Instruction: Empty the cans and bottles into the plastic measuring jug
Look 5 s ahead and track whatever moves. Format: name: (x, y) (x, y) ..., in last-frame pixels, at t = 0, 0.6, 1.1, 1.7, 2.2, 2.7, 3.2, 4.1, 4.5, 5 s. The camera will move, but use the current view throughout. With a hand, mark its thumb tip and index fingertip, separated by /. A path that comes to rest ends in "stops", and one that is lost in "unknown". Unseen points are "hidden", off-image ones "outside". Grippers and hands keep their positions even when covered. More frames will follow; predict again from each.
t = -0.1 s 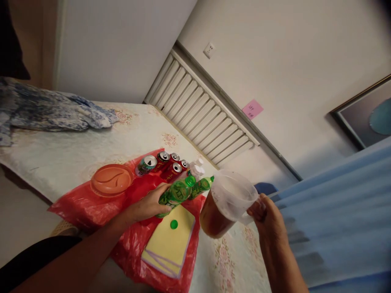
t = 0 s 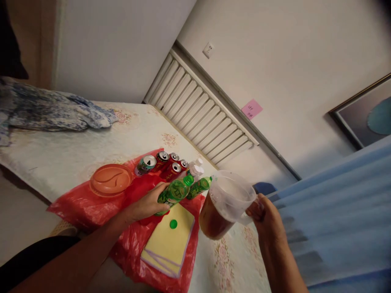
clear plastic measuring jug: (225, 205) (219, 212) (214, 210) stops
left hand: (166, 207)/(174, 187) (161, 205)/(170, 187) (160, 206)/(169, 189) (159, 206)/(169, 189) (162, 205)/(169, 191) (159, 207)/(169, 191) stops
right hand: (258, 194)/(261, 210) (248, 193)/(253, 212) (239, 189)/(246, 207) (236, 187)/(244, 203) (233, 186)/(241, 202) (232, 185)/(242, 200) (232, 184)/(241, 198) stops

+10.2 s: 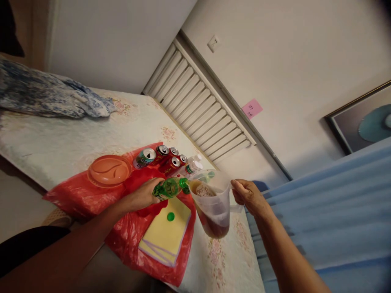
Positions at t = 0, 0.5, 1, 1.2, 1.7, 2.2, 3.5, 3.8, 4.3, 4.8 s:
clear plastic measuring jug: (211, 204) (212, 204) (212, 204) (211, 204) (208, 203) (194, 189) (166, 177) stops
green tea bottle: (168, 189) (168, 188) (168, 188) (168, 188) (166, 187) (154, 169) (136, 173) (156, 210) (184, 256) (200, 273)
green bottle cap: (170, 216) (170, 216) (170, 216) (170, 216) (170, 216) (170, 216) (170, 216) (176, 219) (220, 245) (251, 264)
left hand: (158, 199)/(168, 187) (159, 198)/(168, 187) (159, 199)/(168, 187) (158, 199)/(168, 185) (159, 197)/(167, 183) (156, 179)/(153, 163) (144, 183)/(136, 166) (162, 222)/(155, 196) (188, 276)/(182, 237) outside/(199, 256)
right hand: (229, 180)/(237, 192) (229, 179)/(237, 192) (229, 179)/(237, 192) (229, 179)/(237, 192) (233, 185)/(240, 202) (227, 184)/(229, 197) (171, 220)/(177, 208) (174, 222)/(173, 217) (217, 253)/(217, 237) (247, 270)/(244, 258)

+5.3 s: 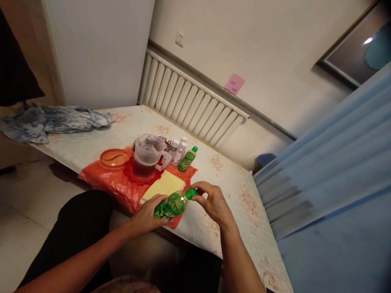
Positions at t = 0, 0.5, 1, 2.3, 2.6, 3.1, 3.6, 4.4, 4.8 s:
green tea bottle: (172, 206) (172, 207) (173, 206) (207, 193) (215, 187) (211, 171) (206, 167) stops
green bottle cap: (193, 192) (193, 194) (194, 192) (222, 182) (229, 178) (220, 164) (215, 160) stops
left hand: (167, 218)/(171, 200) (167, 218)/(172, 201) (167, 219)/(173, 201) (176, 192)/(177, 188) (168, 188)/(168, 191) (166, 189)/(167, 191) stops
right hand: (191, 194)/(189, 191) (188, 194)/(190, 196) (190, 194)/(192, 194) (204, 196)/(206, 191) (213, 188)/(215, 186) (208, 172)/(211, 171) (204, 168)/(207, 167) (198, 174)/(202, 172) (199, 175)/(205, 172)

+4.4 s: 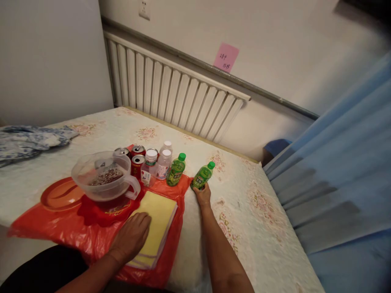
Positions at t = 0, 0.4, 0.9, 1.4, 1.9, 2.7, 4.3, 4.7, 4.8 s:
green tea bottle: (177, 171) (177, 171) (177, 171) (176, 173) (169, 210) (151, 238) (94, 272) (88, 272) (83, 272)
green bottle cap: (182, 156) (182, 156) (182, 156) (183, 158) (183, 185) (161, 225) (155, 212) (152, 216) (152, 217)
left hand: (147, 224)/(151, 224) (146, 224)/(150, 225) (146, 224)/(150, 225) (146, 224)/(149, 227) (152, 226)/(154, 212) (140, 275)/(142, 237) outside/(101, 251) outside/(94, 250) outside/(92, 250)
right hand: (194, 187)/(199, 182) (196, 188)/(203, 181) (188, 186)/(192, 181) (173, 172)/(180, 167) (167, 212)/(175, 195) (163, 226)/(166, 215) (152, 209)/(152, 209) (151, 215)/(152, 214) (151, 203)/(151, 205)

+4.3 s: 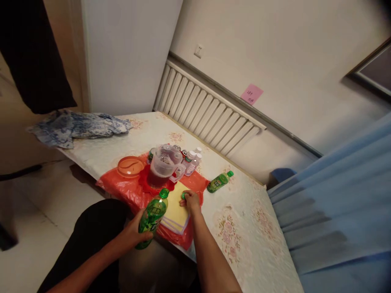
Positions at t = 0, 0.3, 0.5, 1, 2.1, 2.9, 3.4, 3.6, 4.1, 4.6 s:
clear plastic measuring jug: (164, 165) (164, 165) (164, 165) (165, 164) (198, 178) (193, 175) (192, 172) stops
green tea bottle: (153, 217) (149, 216) (148, 214) (139, 208) (169, 169) stops
left hand: (154, 231)/(155, 207) (151, 228)/(151, 205) (149, 225)/(150, 204) (140, 214)/(142, 200) (165, 179)/(169, 168) unknown
right hand: (184, 192)/(183, 193) (184, 196)/(184, 196) (187, 186)/(186, 188) (184, 163)/(179, 173) (222, 164)/(226, 178) (214, 157)/(220, 172) (210, 153)/(217, 167) (209, 152)/(217, 166) (208, 152)/(216, 164) (204, 151)/(215, 161)

